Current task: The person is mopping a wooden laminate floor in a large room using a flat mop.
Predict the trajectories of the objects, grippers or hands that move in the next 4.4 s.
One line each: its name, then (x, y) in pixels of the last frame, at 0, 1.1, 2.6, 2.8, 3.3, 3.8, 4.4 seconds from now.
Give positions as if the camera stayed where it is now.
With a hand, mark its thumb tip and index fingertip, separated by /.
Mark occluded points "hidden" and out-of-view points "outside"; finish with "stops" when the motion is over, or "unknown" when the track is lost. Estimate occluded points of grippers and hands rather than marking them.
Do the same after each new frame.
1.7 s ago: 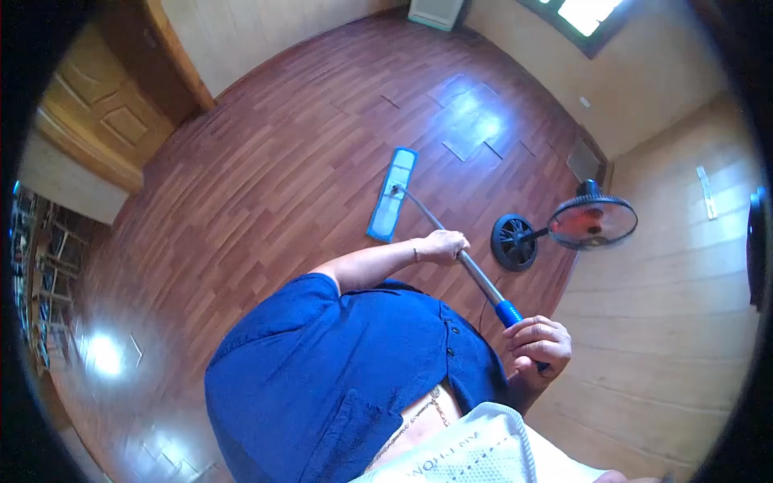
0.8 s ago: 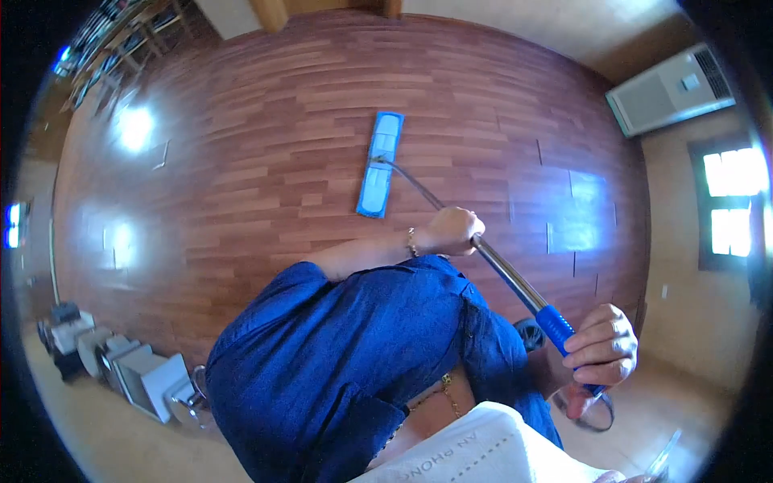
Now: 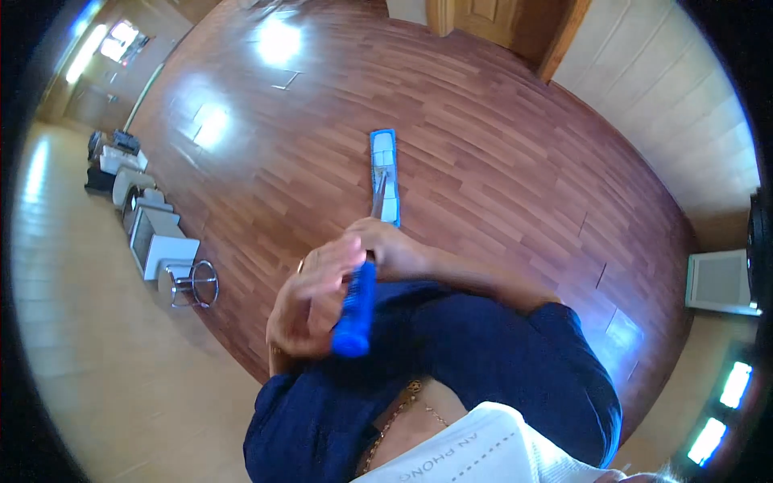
blue flat mop with metal handle: (377, 211) (494, 229) (582, 228) (593, 198) (569, 138) (508, 128) (474, 192)
left hand: (354, 343)/(337, 275) (463, 308)/(456, 291) (574, 204)/(583, 196) (591, 185)/(599, 173) (584, 154)/(581, 142) (581, 154)/(576, 144) (623, 223)/(600, 194)
right hand: (348, 276)/(350, 258) (470, 221)/(480, 225) (565, 239)/(569, 250) (580, 212)/(582, 214) (547, 148)/(556, 150) (470, 156)/(478, 149) (438, 231)/(436, 226)

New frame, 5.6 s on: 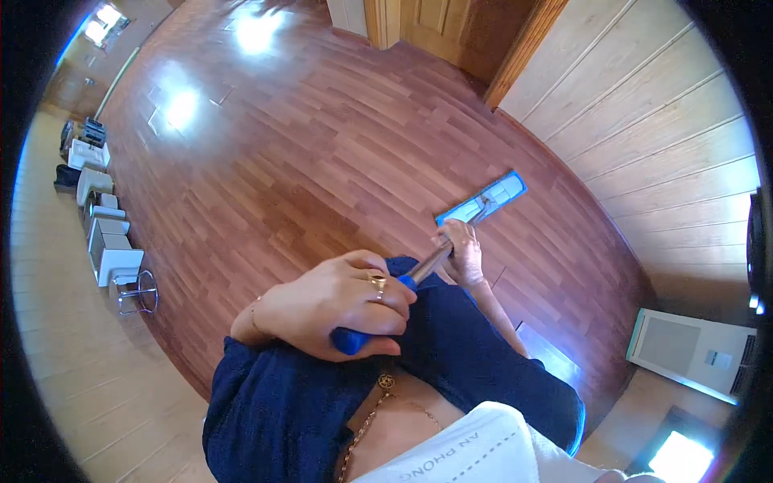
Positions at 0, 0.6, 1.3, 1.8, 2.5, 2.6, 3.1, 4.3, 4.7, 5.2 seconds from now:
blue flat mop with metal handle: (440, 252) (408, 195) (248, 273) (222, 303) (279, 149) (298, 133) (318, 134) (225, 182) (215, 265) (230, 252)
left hand: (396, 352)/(400, 335) (392, 265)/(388, 252) (277, 347)/(258, 319) (237, 361)/(213, 352) (256, 198)/(247, 191) (268, 180)/(261, 172) (248, 160)/(246, 158) (217, 193)/(207, 200) (208, 308)/(193, 319) (213, 331)/(200, 334)
right hand: (435, 243)/(440, 236) (411, 183)/(414, 177) (270, 283)/(273, 268) (251, 298)/(250, 295) (299, 153)/(303, 151) (317, 138)/(323, 135) (345, 142)/(356, 142) (249, 191)/(241, 192) (249, 268)/(244, 268) (266, 250)/(263, 243)

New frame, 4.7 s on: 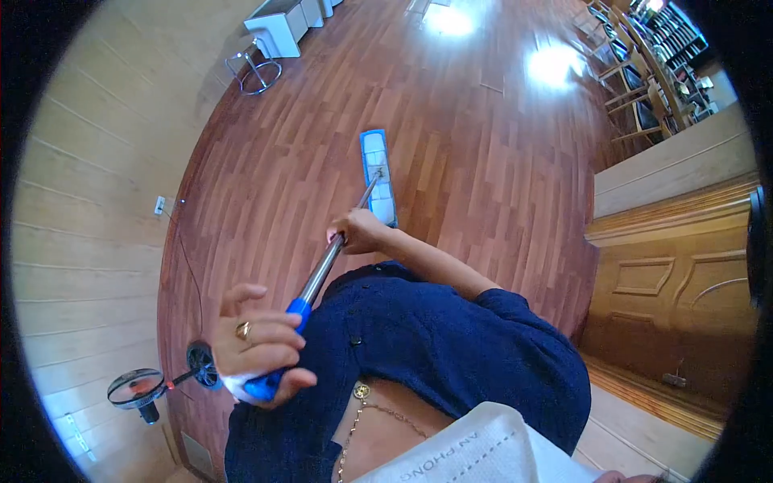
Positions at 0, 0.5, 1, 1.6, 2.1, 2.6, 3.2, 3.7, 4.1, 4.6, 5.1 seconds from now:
blue flat mop with metal handle: (333, 248) (356, 256) (436, 265) (497, 206) (470, 143) (371, 121) (311, 133) (305, 137) (302, 141) (303, 145) (305, 150)
left hand: (319, 374)/(293, 359) (289, 361)/(272, 340) (373, 293)/(373, 278) (468, 200)/(467, 194) (453, 161)/(453, 151) (371, 165)/(388, 124) (261, 124)/(260, 126) (309, 156)/(307, 132) (254, 184)/(271, 127) (259, 164)/(254, 113) (264, 169)/(262, 161)
right hand: (339, 245)/(337, 241) (366, 256)/(371, 249) (445, 262)/(450, 263) (500, 217)/(501, 218) (462, 150)/(470, 143) (364, 144)/(372, 142) (312, 169)/(327, 165) (309, 171)/(323, 168) (308, 176)/(322, 170) (311, 182)/(313, 175) (312, 173)/(324, 170)

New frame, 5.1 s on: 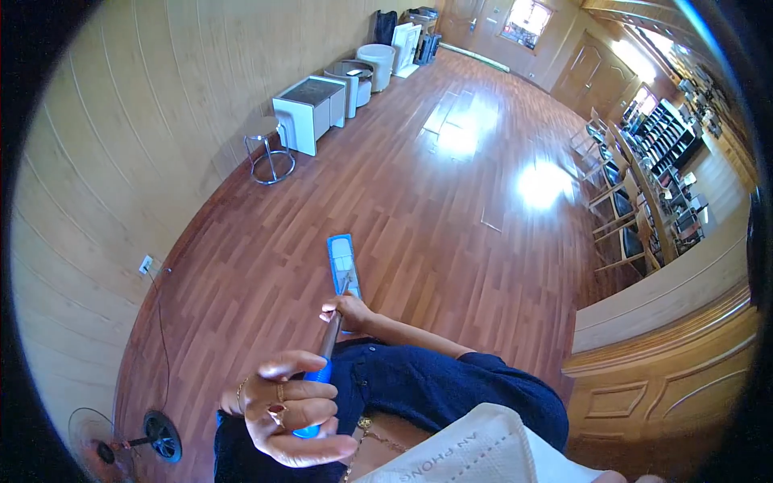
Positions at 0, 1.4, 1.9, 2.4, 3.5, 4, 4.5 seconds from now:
blue flat mop with metal handle: (335, 325) (404, 391) outside (358, 455) (322, 461) (343, 442) (358, 370)
left hand: (335, 418)/(356, 444) (342, 416)/(364, 412) outside outside (340, 462)/(353, 455) (363, 435)/(367, 427) (385, 364)/(384, 359)
right hand: (322, 318)/(334, 317) (417, 372)/(419, 378) (412, 469)/(404, 467) outside outside outside (288, 429)/(304, 434)

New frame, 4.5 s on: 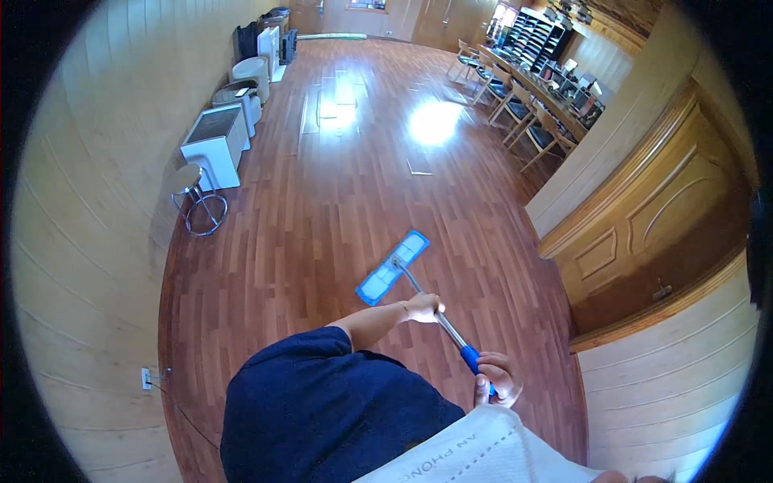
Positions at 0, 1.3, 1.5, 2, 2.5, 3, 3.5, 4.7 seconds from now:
blue flat mop with metal handle: (443, 322) (323, 314) (366, 324) (479, 386) (481, 398) (378, 328) (284, 311) (377, 427)
left hand: (436, 318)/(433, 315) (315, 316)/(311, 316) (362, 330)/(352, 326) (461, 389)/(455, 380) (460, 403)/(455, 394) (369, 331)/(365, 326) (283, 314)/(284, 312) (396, 426)/(403, 415)
right hand: (478, 374)/(485, 369) (394, 332)/(385, 328) (456, 361)/(449, 355) (538, 471)/(541, 455) outside/(547, 476) (467, 411)/(451, 391) (333, 351)/(329, 348) outside

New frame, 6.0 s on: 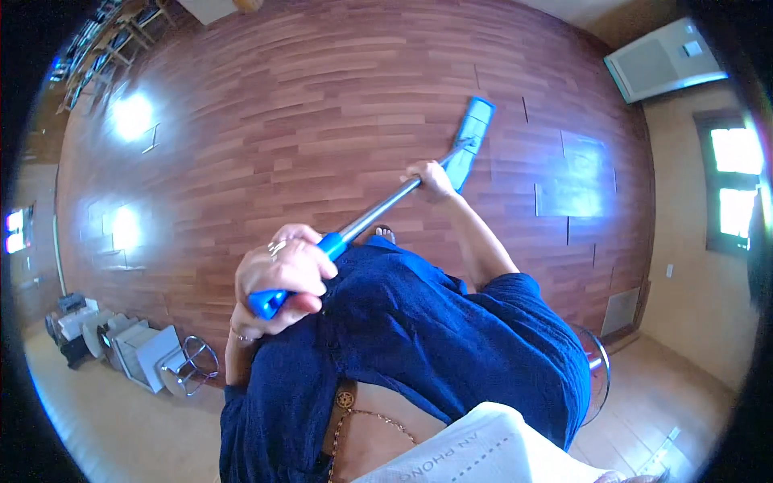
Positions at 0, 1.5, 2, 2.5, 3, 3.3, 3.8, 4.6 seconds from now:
blue flat mop with metal handle: (405, 190) (272, 391) (292, 413) (278, 363) (301, 308) (311, 298) (308, 347) (344, 411)
left hand: (326, 308)/(316, 295) outside outside (328, 463)/(305, 465) (328, 249)/(320, 245) (332, 240)/(325, 247) (318, 295)/(319, 297) (342, 368)/(354, 372)
right hand: (405, 187)/(410, 184) (287, 351)/(293, 340) (303, 369)/(300, 369) (298, 322)/(284, 313) (346, 447)/(334, 438) (357, 420)/(350, 421) (366, 433)/(337, 409) (333, 441)/(330, 435)

